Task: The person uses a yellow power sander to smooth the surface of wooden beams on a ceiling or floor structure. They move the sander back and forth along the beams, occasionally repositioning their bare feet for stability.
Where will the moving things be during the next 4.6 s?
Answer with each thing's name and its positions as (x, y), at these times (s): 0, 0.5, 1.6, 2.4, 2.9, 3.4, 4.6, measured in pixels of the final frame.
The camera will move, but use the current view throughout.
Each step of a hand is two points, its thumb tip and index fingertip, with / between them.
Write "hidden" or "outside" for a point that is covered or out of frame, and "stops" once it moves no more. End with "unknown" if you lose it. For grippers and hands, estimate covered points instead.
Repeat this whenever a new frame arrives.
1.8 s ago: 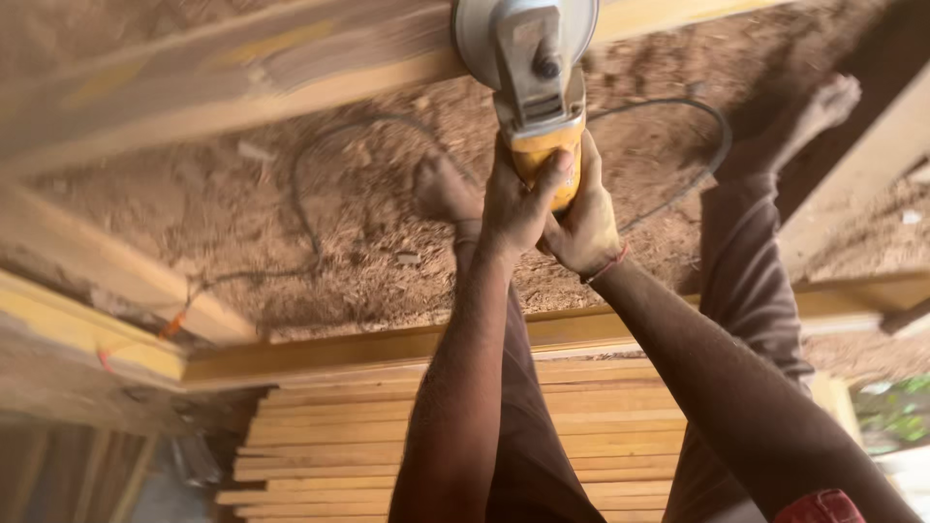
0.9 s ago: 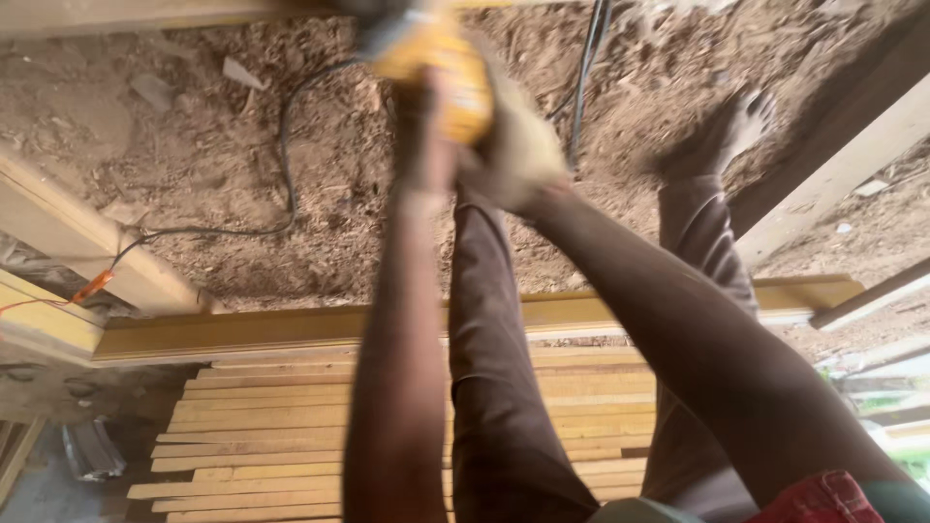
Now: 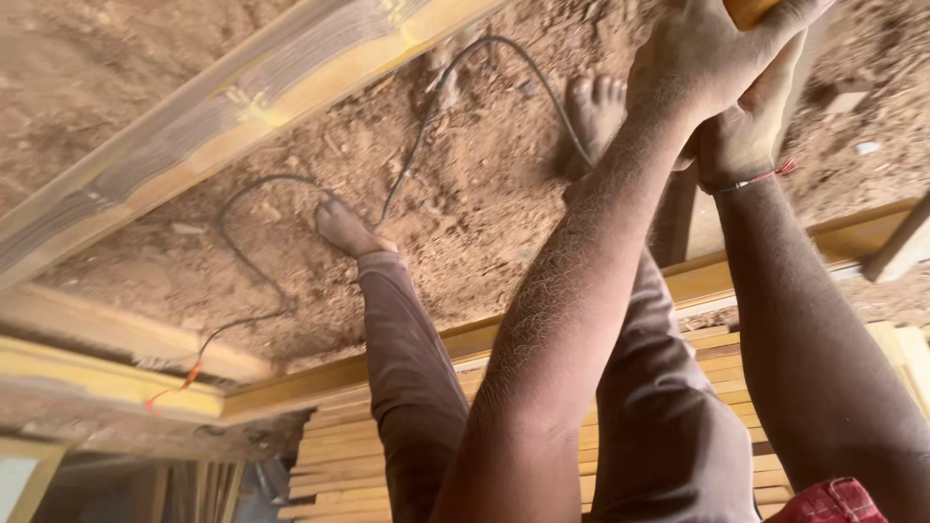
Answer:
yellow power sander: (750, 10) (390, 113) (117, 247) (585, 114) (744, 126) (587, 115) (107, 287)
left hand: (820, 1)/outside (400, 148)/(385, 109) (55, 262)/(97, 219) (609, 152)/(574, 100) (528, 113)/(470, 34) (505, 189)/(459, 165) (72, 310)/(120, 270)
right hand: (713, 63)/(777, 2) (392, 184)/(424, 115) (125, 273)/(113, 213) (572, 179)/(622, 112) (743, 100)/(766, 81) (552, 169)/(604, 118) (150, 320)/(127, 264)

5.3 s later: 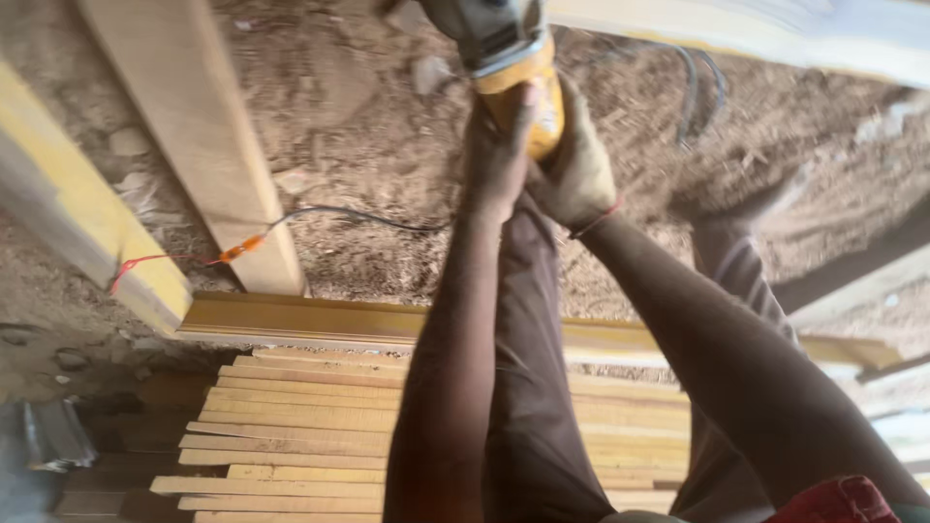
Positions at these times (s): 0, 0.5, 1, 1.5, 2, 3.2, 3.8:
yellow power sander: (511, 70) (806, 72) outside (908, 194) (922, 172) outside outside
left hand: (526, 91)/(515, 68) (834, 101)/(775, 68) outside (881, 98)/outside (768, 61)/outside (706, 15)/outside outside
right hand: (508, 142)/(562, 61) (780, 139)/(853, 75) outside (731, 194)/(761, 140) (887, 116)/(911, 101) (609, 81)/(676, 12) outside

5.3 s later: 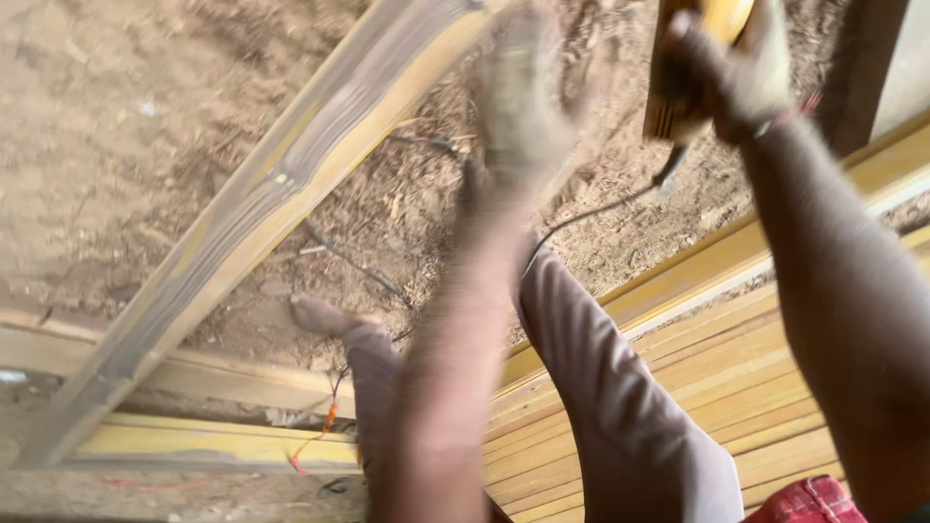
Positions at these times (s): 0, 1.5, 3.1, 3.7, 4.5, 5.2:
yellow power sander: (708, 36) (213, 246) (205, 300) (115, 377) (134, 349) (217, 260)
left hand: (602, 67)/outside (222, 283)/(218, 241) (116, 348)/(112, 322) (88, 401)/(111, 349) (134, 369)/(144, 324) (210, 302)/(231, 240)
right hand: (665, 55)/outside (236, 300)/(240, 249) (232, 337)/(238, 287) (128, 374)/(76, 369) (173, 359)/(107, 347) (262, 295)/(225, 248)

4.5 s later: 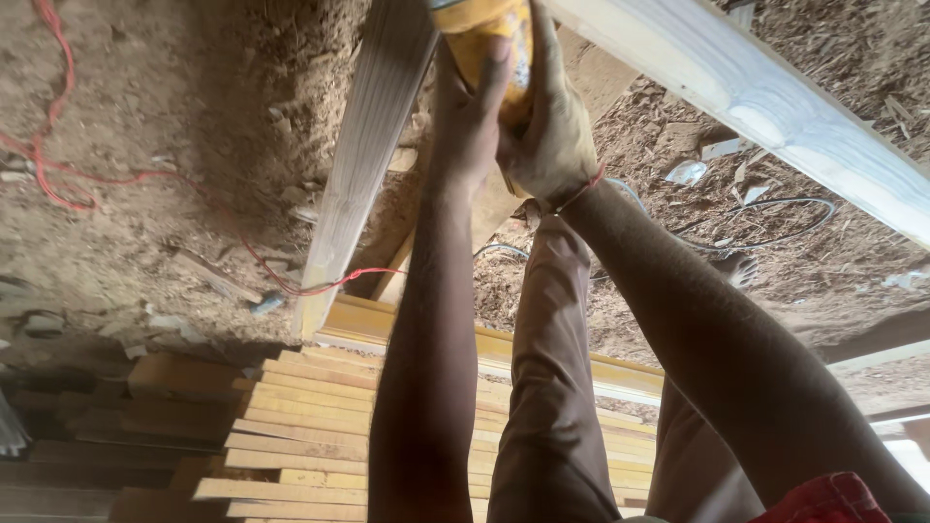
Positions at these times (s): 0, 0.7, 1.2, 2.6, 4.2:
yellow power sander: (485, 32) (719, 126) (826, 169) (632, 65) (842, 208)
left hand: (496, 59)/(470, 11) (744, 159)/(698, 117) (853, 197)/(798, 156) (646, 101)/(605, 63) unknown
right hand: (497, 104)/(556, 11) (676, 181)/(757, 137) (770, 209)/(844, 174) (580, 134)/(673, 77) (794, 245)/(815, 236)

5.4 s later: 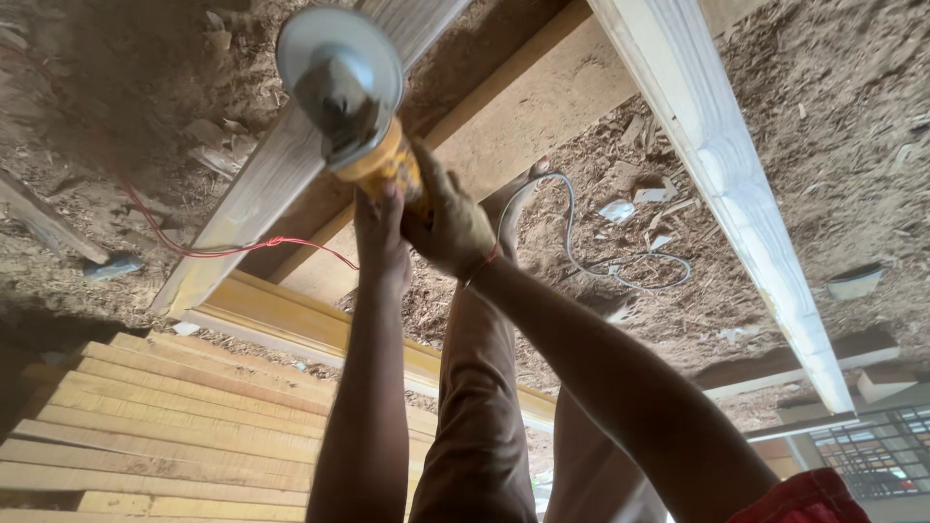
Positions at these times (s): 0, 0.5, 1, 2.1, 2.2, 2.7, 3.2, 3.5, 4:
yellow power sander: (369, 150) (532, 55) (554, 136) (712, 265) (712, 272) (739, 300) (769, 320) (785, 327) (753, 313)
left hand: (397, 183)/(383, 147) (546, 76)/(518, 35) (564, 168)/(537, 123) (727, 293)/(699, 248) (727, 298)/(699, 253) (752, 326)/(726, 283) (779, 346)/(755, 305) (797, 351)/(775, 313) (769, 337)/(746, 299)
right hand: (412, 196)/(434, 125) (515, 104)/(577, 52) (526, 183)/(575, 142) (676, 290)/(711, 267) (681, 295)/(716, 274) (711, 317)/(731, 301) (751, 338)/(755, 321) (771, 339)/(765, 322) (719, 325)/(739, 313)

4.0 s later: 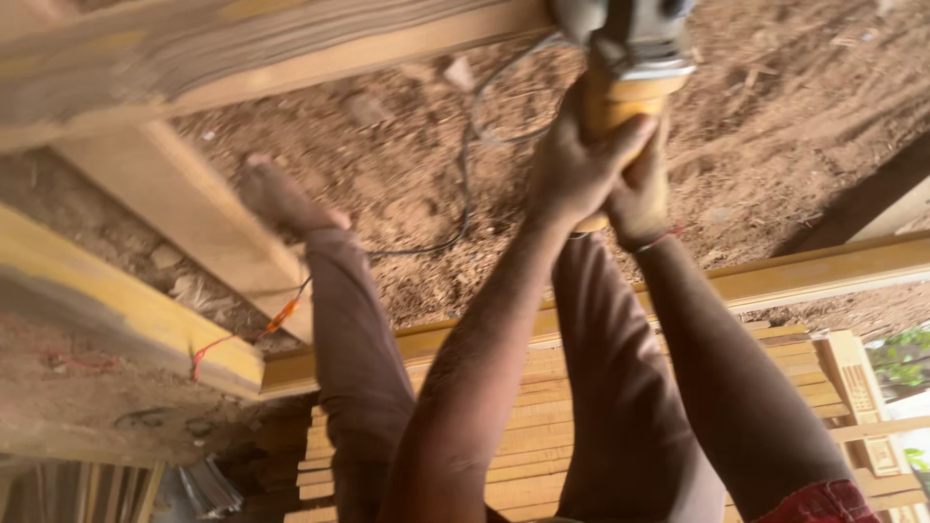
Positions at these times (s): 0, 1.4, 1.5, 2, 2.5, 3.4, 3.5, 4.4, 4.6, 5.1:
yellow power sander: (636, 84) (10, 164) (41, 135) (466, 106) (605, 97) (134, 222) (141, 236) (143, 243) (147, 198) (274, 170)
left hand: (647, 121)/(611, 71) outside (8, 169)/(45, 113) (314, 136)/(264, 97) (244, 106)/(121, 66) (97, 264)/(126, 208) (116, 277)/(145, 226) (146, 266)/(154, 230) (96, 216)/(132, 172) (272, 217)/(283, 155)
right hand: (593, 148)/(646, 91) (73, 198)/(21, 104) (121, 196)/(76, 106) (448, 181)/(499, 114) (555, 172)/(627, 114) (173, 251)/(161, 182) (180, 266)/(166, 201) (183, 272)/(134, 218) (152, 230)/(144, 144) (297, 244)/(322, 158)

